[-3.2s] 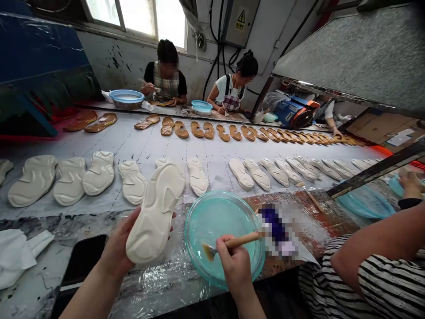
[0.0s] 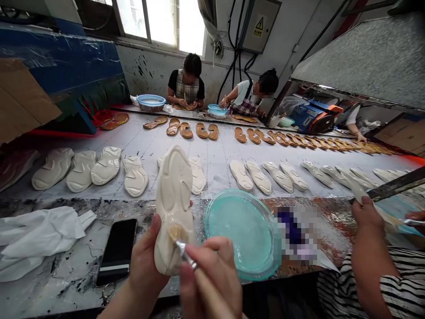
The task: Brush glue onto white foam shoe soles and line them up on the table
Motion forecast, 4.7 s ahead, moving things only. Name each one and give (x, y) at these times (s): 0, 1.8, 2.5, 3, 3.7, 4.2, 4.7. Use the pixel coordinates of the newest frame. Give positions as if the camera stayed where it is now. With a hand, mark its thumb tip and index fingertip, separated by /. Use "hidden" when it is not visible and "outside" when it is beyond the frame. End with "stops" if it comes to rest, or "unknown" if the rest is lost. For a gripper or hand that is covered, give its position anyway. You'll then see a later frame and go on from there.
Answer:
wooden-handled glue brush: (201, 279) (224, 273) (267, 246) (233, 233) (198, 292) (201, 291) (233, 251)
white foam shoe sole: (175, 209) (172, 248) (175, 248) (151, 253) (177, 232) (176, 233) (169, 235)
left hand: (158, 213)/(181, 204) (175, 237)/(182, 239) (166, 243)/(175, 235) (148, 215)/(173, 215) (173, 209)/(195, 212) (171, 212)/(195, 220) (157, 219)/(175, 219)
right hand: (163, 295)/(175, 284) (215, 263)/(205, 257) (241, 228)/(239, 220) (224, 228)/(227, 240) (198, 284)/(192, 275) (196, 284)/(186, 283) (221, 237)/(211, 235)

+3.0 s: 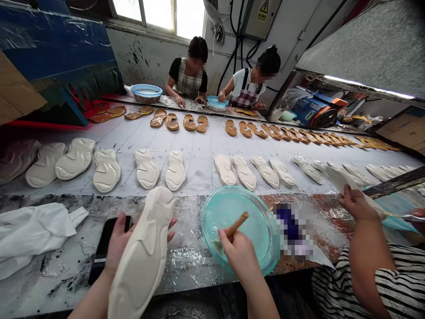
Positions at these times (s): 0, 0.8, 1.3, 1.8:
wooden-handled glue brush: (230, 231) (191, 301) (193, 301) (230, 262)
white foam shoe sole: (144, 253) (171, 232) (169, 235) (160, 239)
left hand: (141, 213)/(168, 213) (167, 208)/(191, 210) (163, 213)/(189, 221) (145, 222)/(168, 221)
right hand: (221, 226)/(224, 238) (191, 292)/(184, 283) (189, 291)/(177, 292) (217, 244)/(205, 243)

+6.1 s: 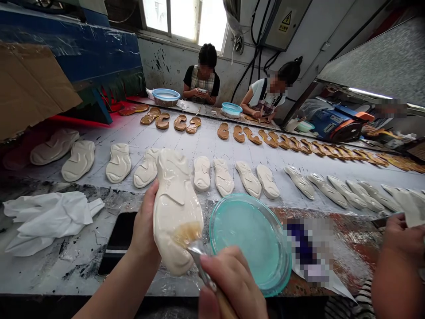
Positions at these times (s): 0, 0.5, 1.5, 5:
wooden-handled glue brush: hidden (241, 281) (261, 245) (250, 279)

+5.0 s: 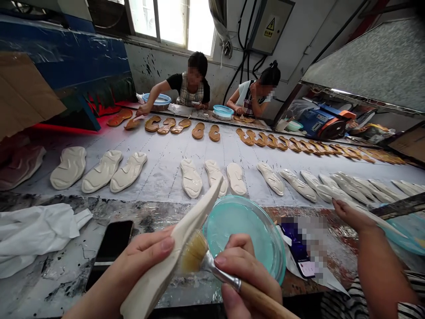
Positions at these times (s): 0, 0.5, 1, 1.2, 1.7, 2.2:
wooden-handled glue brush: (239, 285) (247, 262) (235, 243) (244, 246) (197, 295) (229, 282)
white foam shoe sole: hidden (186, 235) (161, 250) (152, 256) (174, 243) (172, 248)
right hand: (231, 277)/(221, 268) (232, 248)/(231, 238) (223, 240)/(224, 251) (236, 239)/(233, 254) (188, 289)/(179, 286) (212, 265)/(202, 264)

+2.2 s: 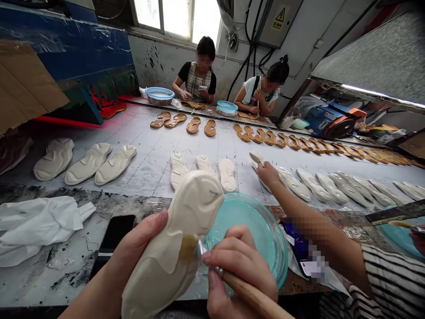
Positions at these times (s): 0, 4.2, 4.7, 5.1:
wooden-handled glue brush: (232, 281) (199, 250) (237, 254) (252, 255)
white foam shoe sole: (174, 244) (154, 189) (135, 202) (124, 182)
left hand: (172, 214)/(189, 221) (165, 203)/(167, 193) (130, 177)/(143, 177) unknown
right hand: (215, 263)/(205, 262) (171, 240)/(200, 218) (223, 245)/(230, 231) (239, 242)/(245, 231)

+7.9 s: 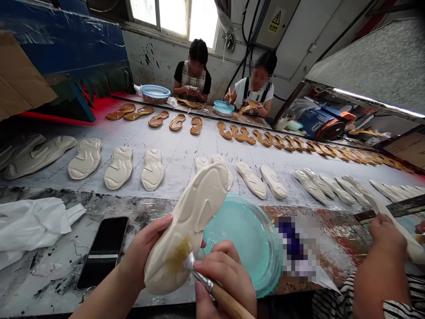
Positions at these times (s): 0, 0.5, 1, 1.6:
wooden-handled glue brush: (214, 289) (240, 289) (266, 246) (253, 266)
white foam shoe sole: (186, 229) (180, 250) (182, 238) (183, 226)
left hand: (177, 216)/(197, 221) (188, 238)/(202, 232) unknown
right hand: (204, 279)/(201, 272) (230, 273)/(219, 269) (234, 233)/(233, 236) (238, 259)/(225, 256)

